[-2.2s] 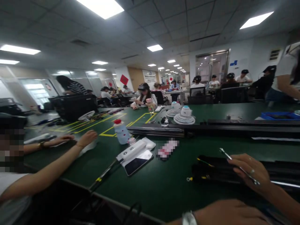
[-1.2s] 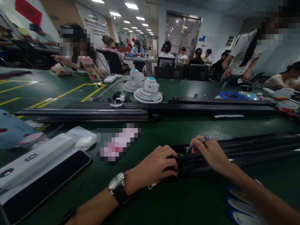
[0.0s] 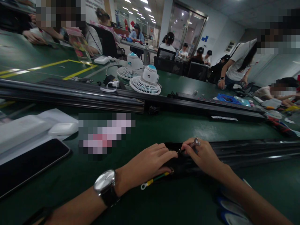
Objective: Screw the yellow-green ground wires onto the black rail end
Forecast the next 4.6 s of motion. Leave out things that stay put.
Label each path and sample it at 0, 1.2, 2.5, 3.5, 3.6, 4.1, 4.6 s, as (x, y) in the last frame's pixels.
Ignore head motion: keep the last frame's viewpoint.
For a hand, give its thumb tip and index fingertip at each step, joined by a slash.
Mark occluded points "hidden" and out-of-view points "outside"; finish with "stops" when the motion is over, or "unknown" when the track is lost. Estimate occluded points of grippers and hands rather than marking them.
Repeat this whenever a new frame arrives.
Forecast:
left hand: (172, 171)/(178, 159) (172, 176)/(177, 158) (171, 176)/(179, 146) stops

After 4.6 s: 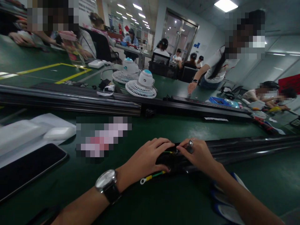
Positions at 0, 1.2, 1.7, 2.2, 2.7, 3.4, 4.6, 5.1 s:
left hand: (168, 171)/(175, 146) (167, 166)/(176, 147) (168, 169)/(176, 148) (167, 166)/(176, 149) (165, 168)/(178, 145) (170, 170)/(182, 144) (170, 171)/(182, 145) (170, 173)/(175, 168)
right hand: (179, 147)/(179, 149) (181, 148)/(179, 150) (181, 148)/(179, 151) (181, 149)/(179, 152) (180, 146)/(178, 148) (184, 143)/(181, 146) (181, 150)/(179, 151) (182, 148)/(179, 150)

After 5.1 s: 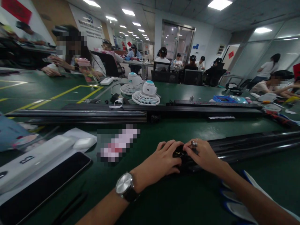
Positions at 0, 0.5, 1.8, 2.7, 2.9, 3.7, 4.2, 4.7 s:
left hand: (177, 171)/(181, 166) (169, 161)/(179, 148) (177, 171)/(184, 146) (177, 171)/(183, 160) (177, 174)/(179, 170) (177, 172)/(177, 171) stops

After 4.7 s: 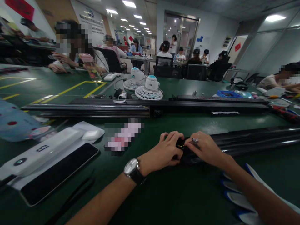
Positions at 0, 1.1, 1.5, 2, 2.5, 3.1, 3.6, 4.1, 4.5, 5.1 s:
small silver wrench: (191, 143) (207, 128) (206, 130) (206, 129) (207, 133) (200, 148) (188, 158) (189, 156) stops
left hand: (179, 162)/(180, 160) (185, 140)/(188, 143) (184, 142)/(187, 144) (187, 145)/(190, 146) (185, 147)/(186, 148) stops
right hand: (191, 143)/(189, 144) (207, 127)/(201, 129) (206, 127)/(200, 129) (206, 127)/(200, 128) (205, 131)/(200, 133) (196, 147)/(193, 150) (184, 159)/(182, 163) (183, 159)/(183, 160) stops

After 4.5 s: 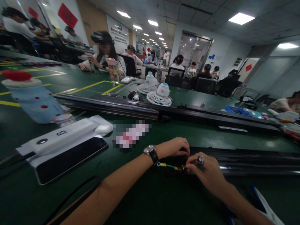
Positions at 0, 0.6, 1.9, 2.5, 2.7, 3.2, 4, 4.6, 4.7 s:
small silver wrench: (193, 163) (194, 164) (194, 166) (196, 165) (195, 164) (195, 171) (205, 156) (201, 157) (198, 160)
left hand: (189, 156)/(190, 156) (189, 157)/(190, 156) (189, 157)/(191, 157) (189, 157)/(191, 158) (189, 157)/(192, 157) (188, 157)/(192, 156) (187, 156)/(192, 157) (187, 156)/(198, 142) (186, 155)/(197, 141)
right hand: (188, 163)/(187, 166) (188, 164)/(187, 167) (187, 167)/(188, 169) (190, 165)/(191, 169) (189, 165)/(189, 168) (190, 170)/(187, 171) (202, 154)/(200, 157) (197, 156)/(196, 160) (194, 159)/(194, 163)

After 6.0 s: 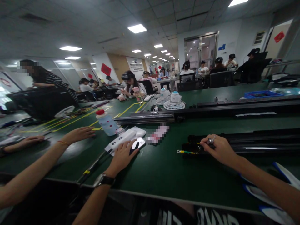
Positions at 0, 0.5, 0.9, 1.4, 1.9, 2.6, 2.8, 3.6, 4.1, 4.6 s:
small silver wrench: (206, 144) (205, 142) (205, 140) (206, 135) (210, 132) (205, 138) (203, 143) (203, 144) (204, 142) (204, 141)
left hand: (137, 149)/(137, 140) (136, 148)/(134, 137) (135, 147)/(133, 136) (182, 121)/(183, 117) (191, 129)/(194, 126) (191, 129)/(194, 129) (190, 127)/(194, 127) (204, 140)/(206, 133) (200, 135)/(205, 130) (198, 136)/(200, 139)
right hand: (203, 144)/(201, 144) (203, 141)/(202, 142) (203, 139)/(201, 141) (204, 132)/(203, 137) (207, 128)/(207, 134) (201, 138)/(202, 142) (198, 145)/(198, 146) (199, 145)/(199, 146) (200, 142)/(200, 144) (200, 142)/(200, 144)

